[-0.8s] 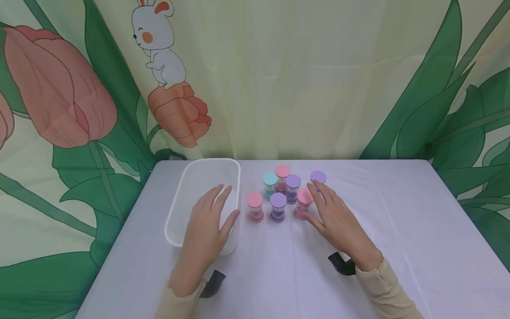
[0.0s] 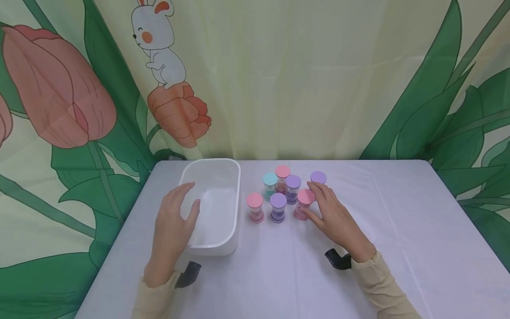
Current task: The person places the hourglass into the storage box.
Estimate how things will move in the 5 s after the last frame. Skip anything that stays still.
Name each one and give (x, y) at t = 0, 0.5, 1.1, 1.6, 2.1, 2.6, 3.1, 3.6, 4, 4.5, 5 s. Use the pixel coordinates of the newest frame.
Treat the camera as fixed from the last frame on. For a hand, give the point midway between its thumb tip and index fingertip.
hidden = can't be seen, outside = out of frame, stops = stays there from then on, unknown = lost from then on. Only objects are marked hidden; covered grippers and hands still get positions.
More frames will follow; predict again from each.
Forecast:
pink hourglass: (304, 205) (304, 205) (304, 205) (302, 206) (302, 206) (302, 204) (302, 199) (300, 197) (298, 196) (289, 193) (277, 186)
left hand: (197, 194) (182, 194) (177, 197) stops
right hand: (308, 199) (306, 199) (301, 201) (303, 200) (303, 200) (303, 198) (304, 194) (302, 192) (298, 191) (288, 186) (276, 179)

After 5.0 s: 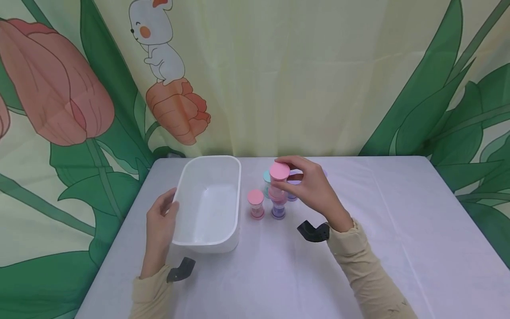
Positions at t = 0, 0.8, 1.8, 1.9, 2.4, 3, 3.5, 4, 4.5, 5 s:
pink hourglass: (279, 183) (253, 172) (222, 170) (220, 171) (213, 175) (208, 178) (209, 183) (208, 186) stops
right hand: (277, 176) (250, 166) (217, 164) (214, 165) (206, 168) (202, 172) (205, 177) stops

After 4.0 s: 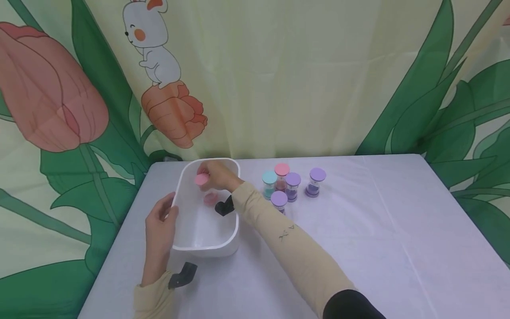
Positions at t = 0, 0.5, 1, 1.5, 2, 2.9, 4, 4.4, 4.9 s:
right hand: (202, 182) (203, 183) (200, 181) (198, 176) (208, 170) (238, 178) (269, 194) (273, 198) (279, 203)

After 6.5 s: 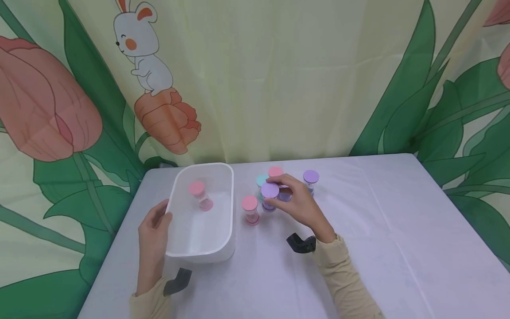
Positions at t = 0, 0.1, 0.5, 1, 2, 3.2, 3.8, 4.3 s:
purple hourglass: (269, 198) (269, 196) (265, 191) (258, 183) (241, 178) (216, 175) (212, 179) (209, 181)
right hand: (269, 194) (269, 192) (264, 187) (258, 179) (237, 172) (211, 167) (206, 170) (203, 173)

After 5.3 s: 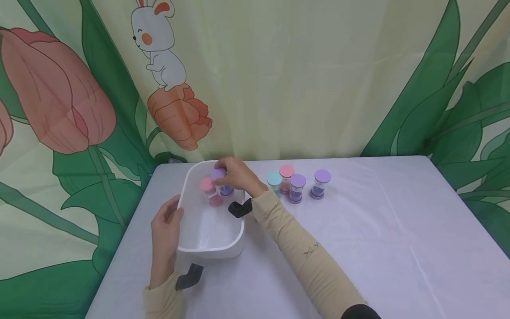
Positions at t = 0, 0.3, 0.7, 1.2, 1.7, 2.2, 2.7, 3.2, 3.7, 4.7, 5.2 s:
right hand: (217, 176) (218, 178) (219, 180) (223, 183) (221, 178) (220, 175) (228, 175) (238, 182) (249, 190) (257, 203) (258, 203)

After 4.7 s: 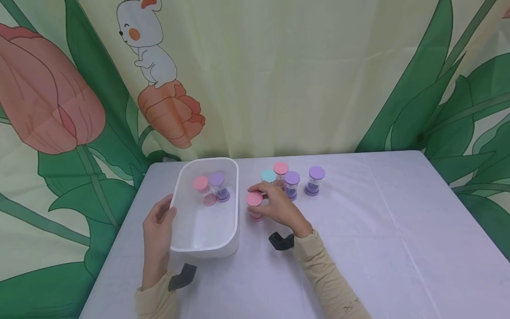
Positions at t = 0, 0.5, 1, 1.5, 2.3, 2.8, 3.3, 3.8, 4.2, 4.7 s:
pink hourglass: (255, 206) (255, 206) (251, 201) (250, 191) (244, 181) (241, 177) (227, 177) (213, 181) (205, 186) (203, 191)
right hand: (251, 202) (251, 202) (248, 197) (246, 185) (238, 175) (233, 171) (218, 170) (205, 175) (196, 179) (192, 184)

